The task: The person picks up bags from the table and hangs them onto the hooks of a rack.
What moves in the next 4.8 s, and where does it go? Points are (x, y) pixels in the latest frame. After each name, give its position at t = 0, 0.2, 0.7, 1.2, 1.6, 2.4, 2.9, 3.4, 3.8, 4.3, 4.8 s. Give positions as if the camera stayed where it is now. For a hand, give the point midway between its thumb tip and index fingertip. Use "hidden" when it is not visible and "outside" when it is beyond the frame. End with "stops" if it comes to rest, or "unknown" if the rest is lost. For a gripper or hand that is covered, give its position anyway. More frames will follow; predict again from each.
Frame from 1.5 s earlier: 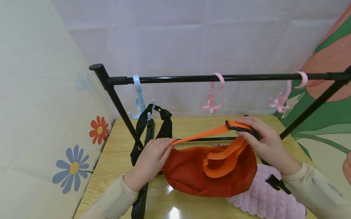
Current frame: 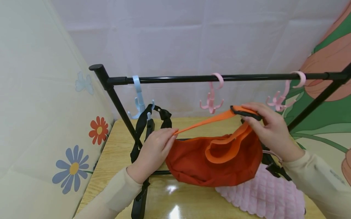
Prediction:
orange waist bag: (214, 158) (215, 157) (215, 155) (215, 152) (215, 149) (215, 149) (214, 150) (212, 151) (207, 149) (201, 145) (198, 141)
left hand: (179, 134) (179, 133) (180, 130) (182, 128) (184, 129) (186, 131) (184, 132) (183, 131) (180, 130) (179, 129) (176, 130)
right hand: (246, 113) (246, 110) (247, 105) (243, 98) (240, 94) (235, 94) (232, 98) (230, 100) (225, 105) (219, 110) (217, 118)

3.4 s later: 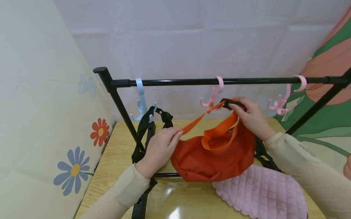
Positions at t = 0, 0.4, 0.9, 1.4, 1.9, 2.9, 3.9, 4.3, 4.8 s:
orange waist bag: (214, 153) (209, 151) (203, 148) (199, 143) (199, 141) (201, 140) stops
left hand: (185, 133) (181, 132) (180, 131) (178, 132) (175, 141) (177, 151) (176, 160) (178, 164) (180, 168)
right hand: (231, 103) (227, 108) (221, 112) (218, 121) (224, 128) (230, 140) (241, 145) (246, 146) (251, 148)

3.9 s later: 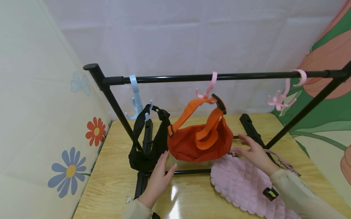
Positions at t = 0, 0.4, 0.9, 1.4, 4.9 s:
left hand: (174, 159) (176, 163) (178, 166) (180, 169) (189, 179)
right hand: (239, 142) (245, 142) (249, 145) (253, 148) unknown

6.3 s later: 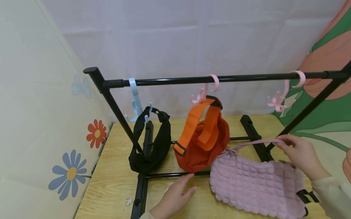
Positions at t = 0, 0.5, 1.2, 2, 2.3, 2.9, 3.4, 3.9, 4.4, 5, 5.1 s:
pink quilted handbag: (257, 184) (259, 182) (262, 179) (264, 173) (264, 173) (262, 172) (261, 169) (261, 165) (265, 162) (268, 160) (266, 158)
left hand: (198, 184) (210, 178) (232, 163) (245, 165) (246, 165) (247, 161) (249, 157) (253, 152) (258, 151) (259, 144) (258, 142)
right hand: (279, 141) (279, 139) (284, 137) (289, 134) (291, 133) (291, 130) (298, 124) (303, 118) (308, 113) (307, 105) (307, 103)

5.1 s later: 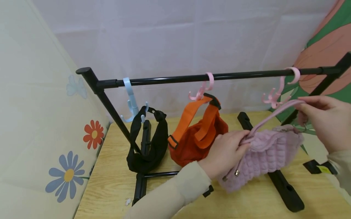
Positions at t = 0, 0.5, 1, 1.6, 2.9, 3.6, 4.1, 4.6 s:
pink quilted handbag: (262, 155) (260, 152) (259, 150) (262, 149) (264, 146) (260, 146) stops
left hand: (255, 139) (251, 132) (248, 129) (253, 128) (255, 129) (251, 123) (244, 114) (244, 111)
right hand: (302, 100) (305, 97) (305, 99) (302, 91) (297, 89) (298, 89) (297, 93) (296, 97)

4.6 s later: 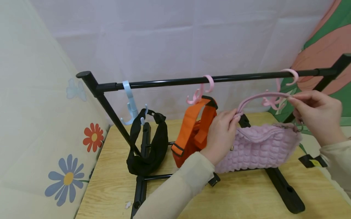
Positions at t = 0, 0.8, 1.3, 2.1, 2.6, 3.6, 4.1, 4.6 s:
pink quilted handbag: (258, 148) (257, 150) (257, 150) (258, 151) (259, 150) (252, 148) (248, 146) (246, 145)
left hand: (242, 113) (243, 113) (242, 114) (242, 113) (243, 115) (245, 128) (247, 136) (245, 141)
right hand: (294, 98) (292, 102) (291, 102) (292, 101) (291, 100) (286, 105) (281, 109) (279, 114)

